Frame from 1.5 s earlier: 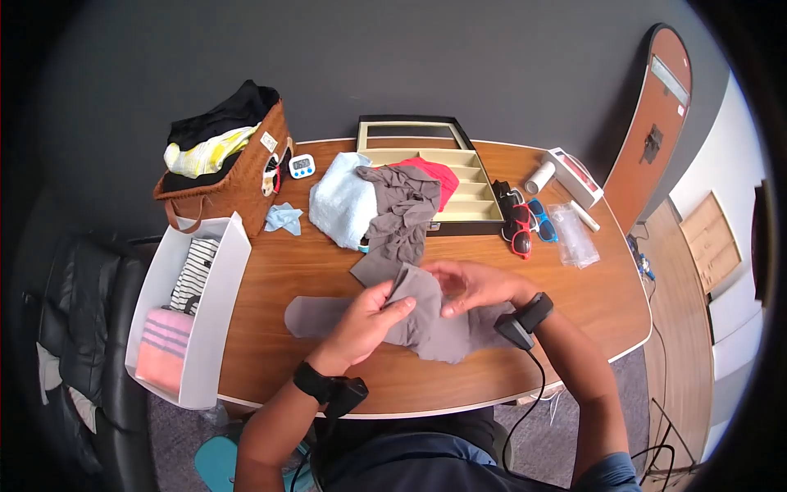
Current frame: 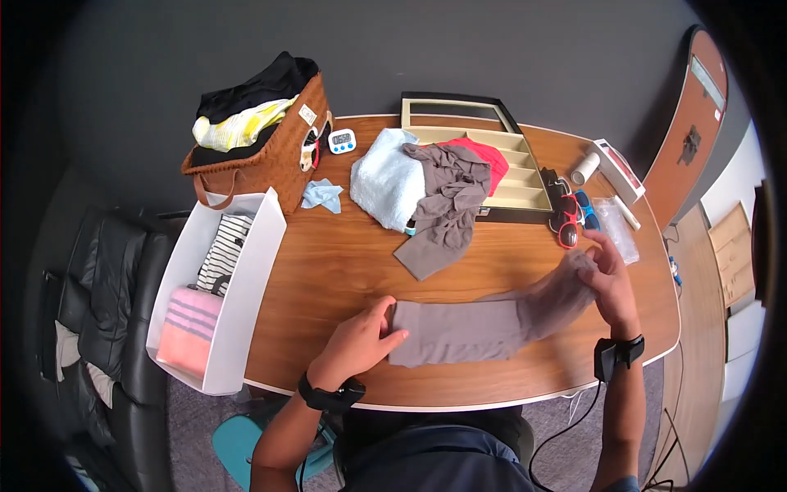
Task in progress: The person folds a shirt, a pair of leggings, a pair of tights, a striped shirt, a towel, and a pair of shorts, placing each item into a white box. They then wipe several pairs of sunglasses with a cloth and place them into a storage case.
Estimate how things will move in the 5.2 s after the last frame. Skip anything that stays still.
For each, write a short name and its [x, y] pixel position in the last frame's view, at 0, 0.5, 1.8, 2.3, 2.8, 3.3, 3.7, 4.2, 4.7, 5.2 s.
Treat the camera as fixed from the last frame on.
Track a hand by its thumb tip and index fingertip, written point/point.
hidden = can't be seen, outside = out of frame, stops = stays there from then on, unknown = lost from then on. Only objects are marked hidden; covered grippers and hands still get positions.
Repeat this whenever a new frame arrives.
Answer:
gray tights: [486, 328] [475, 333] [408, 354] [257, 333] [206, 224] [235, 233] stops
light blue towel: [386, 180] [386, 180] [386, 180] [386, 180] [386, 180] [386, 180] [386, 180] [390, 164] [372, 223] [411, 317]
left hand: [401, 331]/[386, 300] [402, 325]/[401, 312] [403, 339]/[378, 293] [257, 319]/[259, 299] [195, 214]/[204, 206] [245, 233]/[243, 229] [240, 199]/[243, 201] [389, 194]/[382, 179] [351, 152]/[375, 136] [298, 267]/[315, 253]
right hand: [577, 275]/[580, 235] [531, 312]/[546, 295] [423, 344]/[429, 315] [381, 344]/[373, 309] [393, 336]/[382, 312] [394, 339]/[381, 319] [391, 336]/[379, 331] [397, 342]/[384, 345] [420, 287]/[411, 266] [488, 331]/[472, 317]

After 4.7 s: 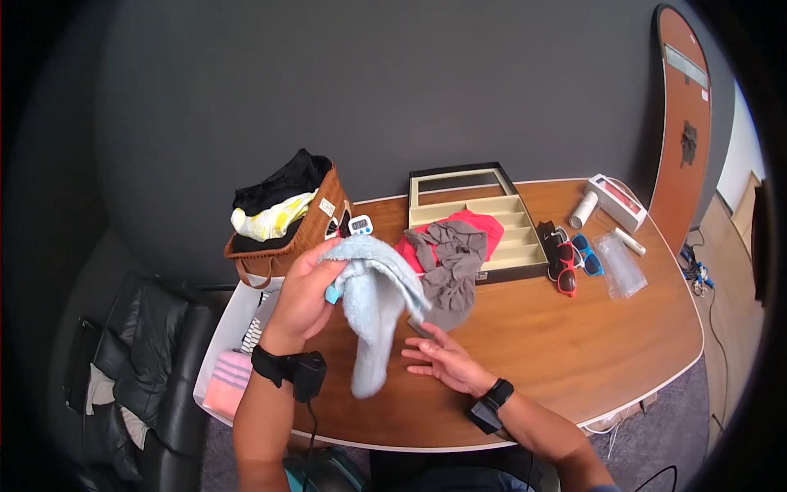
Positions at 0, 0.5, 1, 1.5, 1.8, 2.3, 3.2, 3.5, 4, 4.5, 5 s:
light blue towel: [373, 299] [416, 371] [456, 375] [461, 372] [472, 374] [497, 372] [473, 363] [386, 359] [232, 312] [250, 320] [259, 321]
left hand: [342, 256]/[358, 242] [320, 333]/[334, 323] [399, 368]/[392, 352] [395, 365]/[389, 367] [431, 353]/[428, 355] [460, 360]/[450, 354] [452, 370]/[445, 353] [368, 375]/[376, 354] [219, 317]/[225, 303] [238, 326]/[239, 312] [242, 325]/[236, 308]
right hand: [421, 346]/[417, 330] [475, 376]/[464, 367] [514, 369]/[512, 343] [520, 364]/[522, 332] [515, 369]/[512, 360] [521, 366]/[519, 365] [475, 375]/[470, 351] [421, 373]/[413, 346] [412, 389]/[401, 376] [414, 389]/[404, 381] [412, 391]/[405, 385]

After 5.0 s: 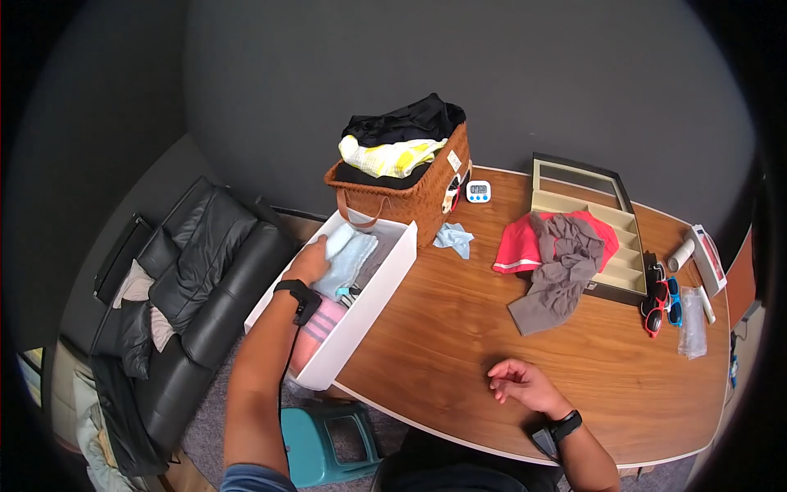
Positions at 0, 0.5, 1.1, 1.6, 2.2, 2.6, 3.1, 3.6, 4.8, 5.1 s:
gray-brown tights: [562, 267] [562, 267] [563, 271] [586, 303] [628, 350] [567, 379] [570, 390] [580, 399] [563, 378] [562, 379]
left hand: [325, 261]/[323, 241] [349, 271]/[352, 260] [487, 318]/[488, 315] [585, 352]/[600, 289] [489, 330]/[493, 314] [415, 321]/[422, 311] [421, 312]/[429, 304] [400, 324]/[408, 316] [411, 329]/[412, 317] [410, 308]/[412, 305]
right hand: [497, 385]/[491, 377] [494, 388]/[487, 380] [521, 338]/[536, 316] [641, 367]/[646, 347] unknown

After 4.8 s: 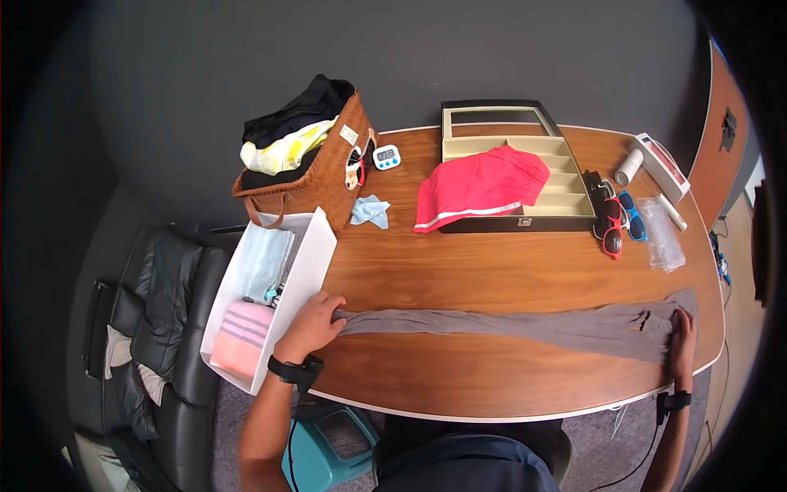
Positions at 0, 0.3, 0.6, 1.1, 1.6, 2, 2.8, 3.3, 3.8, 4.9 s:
gray-brown tights: [523, 326] [521, 327] [519, 329] [533, 332] [532, 344] [531, 348] [553, 343] [544, 347] [550, 350] [574, 335]
left hand: [342, 315]/[340, 302] [331, 295]/[332, 292] [326, 315]/[330, 308] [340, 302]/[341, 294] [333, 348]/[339, 337] [340, 298]/[337, 296] [332, 276]/[335, 268] [353, 279]/[354, 266] [333, 263]/[337, 256] [340, 261]/[337, 264]
right hand: [682, 335]/[681, 312] [684, 343]/[682, 314] [684, 346]/[681, 315] [680, 338]/[680, 316] [681, 332]/[681, 316] [689, 344]/[686, 315] [694, 304]/[695, 302] [697, 302]/[698, 303] [709, 295]/[708, 297] [710, 296]/[711, 297]

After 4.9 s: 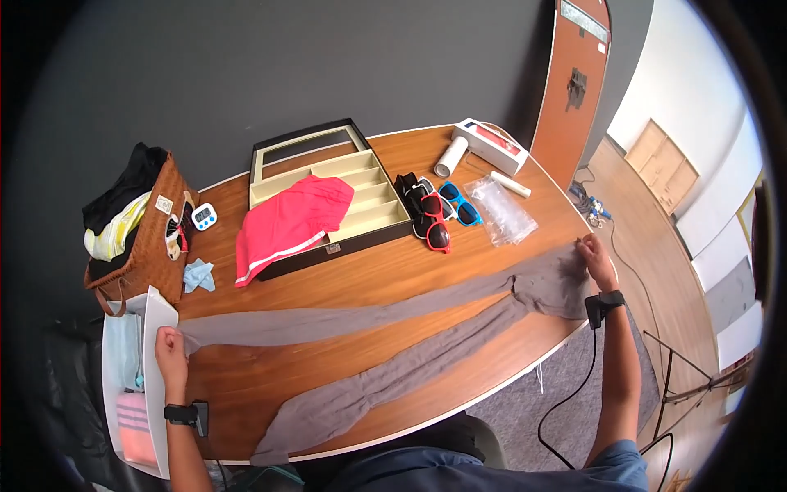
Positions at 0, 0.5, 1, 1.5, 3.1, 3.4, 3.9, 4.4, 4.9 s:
gray-brown tights: [418, 342] [417, 342] [399, 366] [385, 365] [393, 351] [415, 347] [419, 346] [396, 350] [393, 348]
left hand: [183, 333]/[182, 336] [181, 338]/[180, 340] [268, 442]/[259, 431] [211, 392]/[205, 386] [192, 373]/[190, 373] [201, 374]/[197, 371] [198, 373]/[196, 372] [207, 337]/[201, 325] [203, 338]/[201, 330]
right hand: [579, 245]/[581, 246] [577, 238]/[580, 229] [573, 283]/[573, 278] [589, 288]/[583, 281] [587, 291]/[583, 281] [582, 286]/[580, 272] [595, 295]/[602, 290] [574, 247]/[575, 234] [582, 246]/[581, 243]

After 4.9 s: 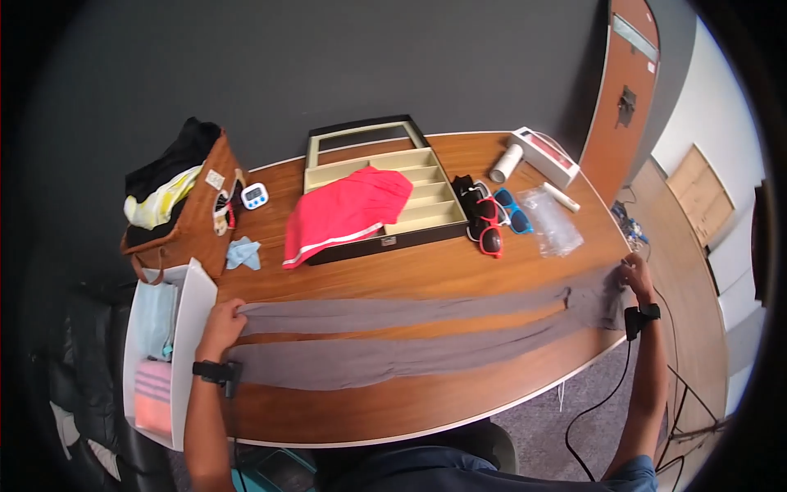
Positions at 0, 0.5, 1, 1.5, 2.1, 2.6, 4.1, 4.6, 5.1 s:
gray-brown tights: [437, 346] [455, 337] [455, 345] [458, 345] [470, 341] [470, 341] [477, 299] [471, 298] [438, 307]
left hand: [241, 316]/[240, 307] [209, 324]/[210, 317] [226, 374]/[231, 364] [309, 376]/[307, 364] [313, 378]/[312, 371] [316, 377]/[312, 372] [338, 303]/[337, 304] [321, 275]/[323, 278] [323, 318]/[319, 307]
right hand: [623, 267]/[623, 263] [638, 277]/[641, 274] [640, 304]/[630, 295] [615, 319]/[609, 302] [633, 309]/[632, 305] [640, 269]/[641, 268] [608, 255]/[610, 248] [597, 308]/[598, 301] [552, 306]/[550, 300]

